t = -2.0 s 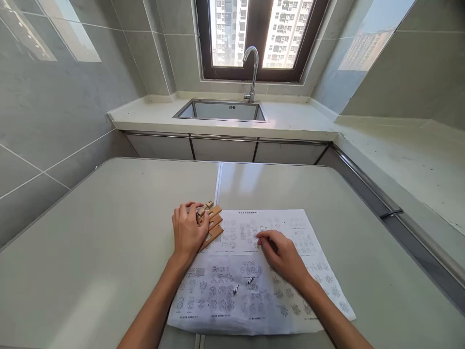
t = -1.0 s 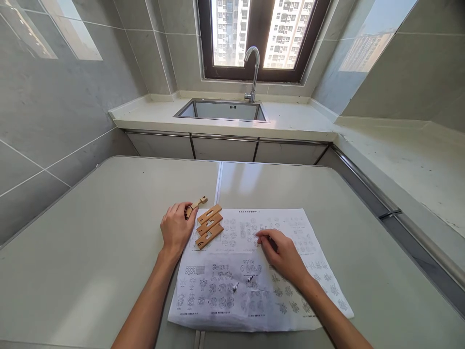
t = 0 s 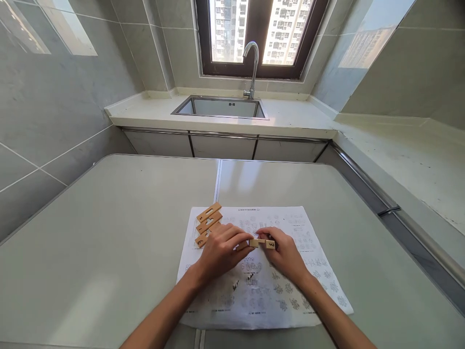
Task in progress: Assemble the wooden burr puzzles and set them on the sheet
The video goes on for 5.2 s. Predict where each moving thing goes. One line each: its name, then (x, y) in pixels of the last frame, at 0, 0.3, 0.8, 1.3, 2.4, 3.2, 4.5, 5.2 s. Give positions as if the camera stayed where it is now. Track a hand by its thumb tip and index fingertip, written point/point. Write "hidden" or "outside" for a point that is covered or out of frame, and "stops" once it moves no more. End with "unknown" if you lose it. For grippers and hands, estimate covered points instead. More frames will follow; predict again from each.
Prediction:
notched wooden block marked 2: (262, 243) (264, 246) (257, 235) (264, 231) (264, 238) stops
notched wooden block: (222, 231) (243, 248) (239, 243) (243, 253) stops
notched wooden block: hidden hidden hidden hidden hidden hidden (214, 229) (229, 235)
left hand: (252, 245)/(252, 240) (255, 249)/(255, 245) (249, 242)/(248, 236) (252, 255)/(254, 233) (240, 245)/(238, 245) (242, 243)/(239, 244) (218, 209)/(220, 230) (227, 215)/(226, 237)
right hand: (263, 237)/(257, 236) (268, 230)/(262, 232) (262, 232)/(258, 234) (271, 226)/(267, 230) (273, 223)/(272, 238) (273, 224)/(267, 235) stops

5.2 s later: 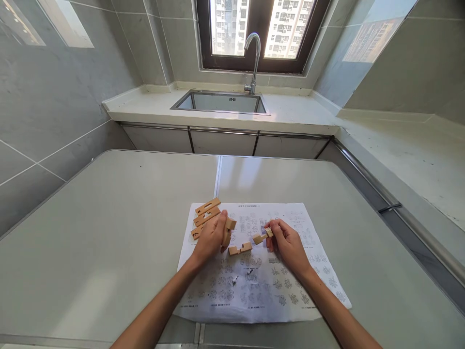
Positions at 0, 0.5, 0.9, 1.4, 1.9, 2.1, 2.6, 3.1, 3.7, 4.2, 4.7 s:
notched wooden block marked 2: (263, 237) (263, 236) (263, 236) (265, 234) (267, 228) (266, 230) (267, 230) (267, 224) (261, 225) (258, 233) (257, 233)
notched wooden block: (240, 249) (245, 249) (247, 252) (249, 254) (242, 227) (231, 214) (230, 214) (231, 215) (241, 223) (245, 230) (249, 235)
notched wooden block: (228, 232) (239, 242) (240, 243) stops
left hand: (227, 211)/(225, 233) (243, 232)/(234, 237) (248, 238)/(241, 237) (253, 260)/(247, 254) (239, 223)/(240, 236) (230, 213)/(234, 220) (225, 209)/(239, 220) (229, 212)/(236, 220) (244, 228)/(241, 207) (251, 242)/(247, 215) (254, 249)/(251, 222)
right hand: (272, 221)/(266, 231) (272, 221)/(266, 232) (272, 221)/(266, 231) (275, 220)/(267, 230) (279, 216)/(270, 226) (277, 217)/(269, 227) (277, 217)/(269, 228) (278, 218)/(269, 224) (268, 230)/(262, 221) (268, 229)/(259, 225) (262, 239)/(260, 230)

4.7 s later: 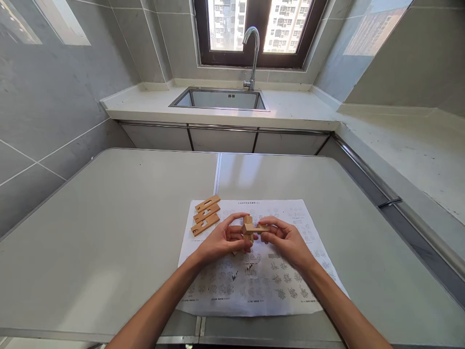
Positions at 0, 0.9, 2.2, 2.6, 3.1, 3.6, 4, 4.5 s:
notched wooden block marked 2: (256, 229) (252, 231) (250, 228) (250, 229) (251, 227) (251, 226) (242, 218) (240, 215)
notched wooden block: (248, 231) (250, 234) (250, 235) (250, 235) (251, 235) (248, 234) (239, 223) (241, 222)
notched wooden block: (240, 241) (240, 241) (240, 241) (240, 241) (240, 241) (240, 241) (242, 245) (253, 228)
left hand: (252, 244)/(251, 218) (251, 233)/(250, 223) (249, 230)/(251, 225) (250, 230)/(252, 226) (246, 225)/(251, 226) (246, 221)/(250, 223) (237, 214)/(242, 214) (251, 234)/(240, 209)
right hand: (261, 235)/(259, 225) (258, 238)/(257, 229) (257, 235)/(254, 228) (258, 235)/(254, 228) (257, 234)/(255, 229) (256, 233)/(255, 227) (246, 250)/(243, 235) (256, 234)/(255, 229)

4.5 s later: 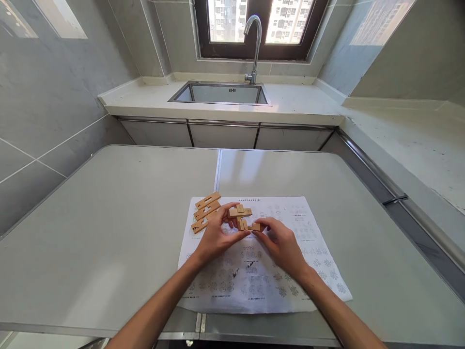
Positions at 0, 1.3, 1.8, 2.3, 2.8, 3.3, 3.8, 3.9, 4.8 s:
notched wooden block marked 2: (240, 212) (244, 217) (248, 226) (254, 230) (253, 235) (254, 230) (254, 234) (256, 238) (298, 208)
notched wooden block: (241, 219) (246, 225) (251, 233) (254, 239) (259, 242) (254, 238) (256, 240) (256, 244) (296, 207)
notched wooden block: (253, 227) (256, 217) (259, 227) (261, 235) (260, 240) (256, 231) (257, 232) (259, 236) (297, 210)
left hand: (251, 232)/(241, 206) (254, 238)/(245, 211) (256, 246)/(252, 220) (259, 256)/(257, 224) (259, 251)/(259, 228) (261, 254)/(253, 223) (263, 261)/(256, 227) (261, 260)/(256, 228) (250, 238)/(253, 221)
right hand: (256, 231)/(255, 226) (262, 225)/(250, 225) (263, 226)/(256, 224) (266, 242)/(249, 237) (264, 246)/(248, 237) (263, 231)/(253, 226) (262, 232)/(267, 251) (261, 233)/(267, 253) (295, 208)/(297, 210)

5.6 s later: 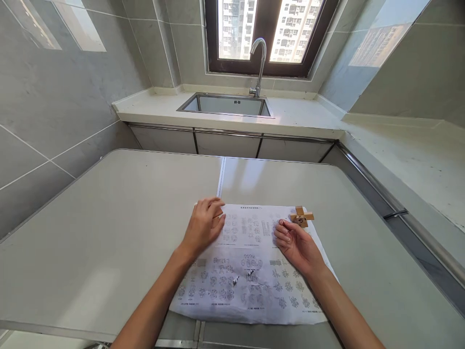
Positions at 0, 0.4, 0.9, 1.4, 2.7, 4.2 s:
flat wooden slat with long slot: (214, 207) (215, 207) (230, 214) (241, 222) (242, 221) (246, 219)
flat wooden slat with notched slot: (213, 215) (214, 215) (229, 224) (242, 235) (251, 237) (256, 230)
flat wooden slat with notched slot: (211, 225) (213, 224) (228, 234) (240, 238) stops
left hand: (224, 216)/(229, 209) (221, 224)/(222, 203) (238, 235)/(239, 211) (236, 225)/(234, 222) (237, 224)/(236, 226) (247, 235)/(251, 216)
right hand: (284, 224)/(289, 226) (284, 224)/(289, 227) (282, 224)/(287, 227) (265, 237)/(264, 238) (258, 239)/(257, 245) (264, 232)/(261, 236)

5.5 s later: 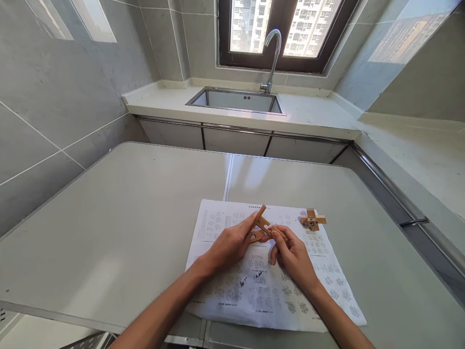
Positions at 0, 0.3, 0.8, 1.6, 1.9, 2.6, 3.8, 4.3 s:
flat wooden slat with long slot: (256, 219) (256, 220) (254, 219) (252, 216) (251, 215) (252, 216) (269, 231) (270, 233)
left hand: (255, 233)/(263, 208) (254, 233)/(266, 211) (251, 229)/(261, 212) (246, 224)/(252, 215) (245, 223)/(250, 216) (245, 221)/(252, 220) (256, 235)/(260, 235) (252, 235)/(259, 234)
right hand: (274, 231)/(268, 231) (273, 233)/(266, 231) (269, 235)/(263, 235) (267, 240)/(265, 229) (270, 237)/(271, 243) (267, 242)/(270, 257) (266, 240)/(266, 252) (267, 242)/(271, 256)

